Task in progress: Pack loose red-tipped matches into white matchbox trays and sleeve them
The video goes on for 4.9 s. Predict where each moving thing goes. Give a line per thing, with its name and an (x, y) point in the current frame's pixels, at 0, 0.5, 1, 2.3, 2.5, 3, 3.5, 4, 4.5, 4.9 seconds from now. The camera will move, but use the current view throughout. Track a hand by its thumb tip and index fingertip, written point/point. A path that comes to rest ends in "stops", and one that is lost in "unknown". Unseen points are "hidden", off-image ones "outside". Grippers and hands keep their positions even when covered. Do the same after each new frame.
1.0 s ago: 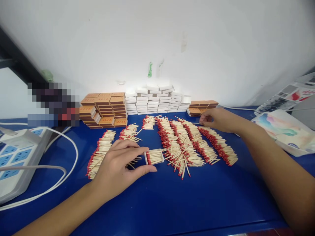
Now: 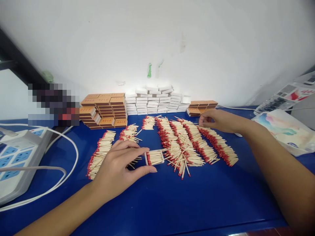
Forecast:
small bunch of red-tipped matches: hidden hidden hidden hidden hidden (200, 125) (197, 120) (158, 152) hidden hidden
right hand: (200, 126)/(203, 128) (200, 124)/(201, 124) (199, 124)/(202, 125) (189, 118)/(192, 121) (204, 119)/(205, 121) (202, 125)/(203, 127) (198, 122)/(202, 124) (164, 153)/(165, 157) (171, 139)/(169, 145) (204, 124)/(205, 126)

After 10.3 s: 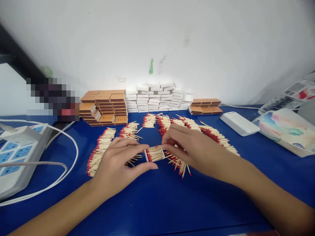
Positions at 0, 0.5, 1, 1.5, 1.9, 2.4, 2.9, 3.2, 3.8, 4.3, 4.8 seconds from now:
red-tipped match: hidden hidden (204, 123) (200, 118) (158, 151) hidden hidden hidden hidden hidden hidden
right hand: (165, 144)/(168, 147) (165, 148)/(166, 151) (207, 120)/(209, 123) (200, 119)/(206, 124) (164, 149)/(168, 151) (157, 156)/(160, 156) (163, 154)/(164, 158) (160, 155)/(162, 156) (157, 156)/(159, 155) (192, 108)/(198, 114) (190, 112)/(201, 109)

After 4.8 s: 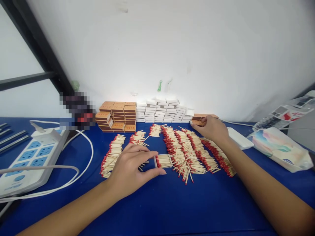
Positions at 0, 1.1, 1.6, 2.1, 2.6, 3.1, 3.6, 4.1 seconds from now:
white matchbox tray filled with matches: (163, 161) (162, 161) (163, 162) (161, 160) (155, 148) (152, 142) (150, 151) hidden
orange matchbox sleeve: (130, 128) (130, 128) (130, 128) (127, 128) (164, 122) (167, 139) (159, 149) (156, 158)
left hand: (164, 172)/(158, 155) (163, 173)/(158, 155) (165, 174)/(158, 155) (164, 171)/(157, 154) (156, 156)/(150, 143) (153, 150)/(146, 140) (157, 160)/(151, 144) (162, 175)/(152, 145)
right hand: (192, 124)/(202, 122) (167, 121)/(170, 124) (136, 129)/(139, 132) (133, 130)/(135, 130) (167, 121)/(174, 125) (171, 134)/(178, 142) (164, 141)/(166, 145) (153, 168)/(154, 151)

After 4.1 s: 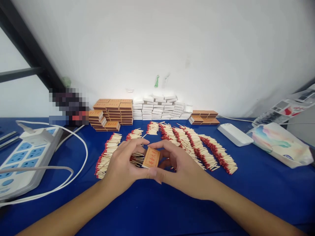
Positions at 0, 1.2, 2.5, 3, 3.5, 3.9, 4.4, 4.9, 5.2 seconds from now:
orange matchbox sleeve: (152, 159) (201, 126) stops
white matchbox tray: hidden hidden hidden hidden hidden hidden (150, 94) (152, 92) (161, 129)
white power bank: (235, 134) (235, 134) hidden hidden (246, 127) stops
left hand: (160, 176)/(148, 144) (156, 162)/(155, 147) (153, 161)/(153, 152) (144, 150)/(144, 145) (110, 107)/(107, 104) (129, 98)/(126, 93) (152, 96)/(152, 93) (156, 91)/(154, 94) (159, 132)/(157, 128)
right hand: (149, 169)/(150, 150) (197, 127)/(203, 127) unknown

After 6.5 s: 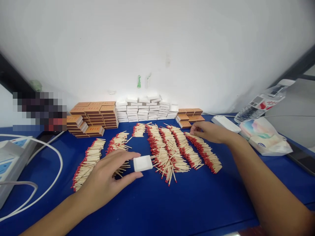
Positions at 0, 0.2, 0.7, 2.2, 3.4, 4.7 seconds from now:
few red-tipped matches: (188, 134) (189, 131) (143, 158) (144, 168) stops
left hand: (139, 173)/(140, 156) (138, 171)/(138, 153) (141, 167)/(138, 150) (140, 172)/(139, 154) (144, 172)/(140, 151) (141, 174)/(139, 153)
right hand: (190, 133)/(193, 136) (189, 130)/(194, 133) (151, 155)/(151, 159) (187, 133)/(191, 135) (153, 158)/(151, 164) (192, 132)/(193, 135)

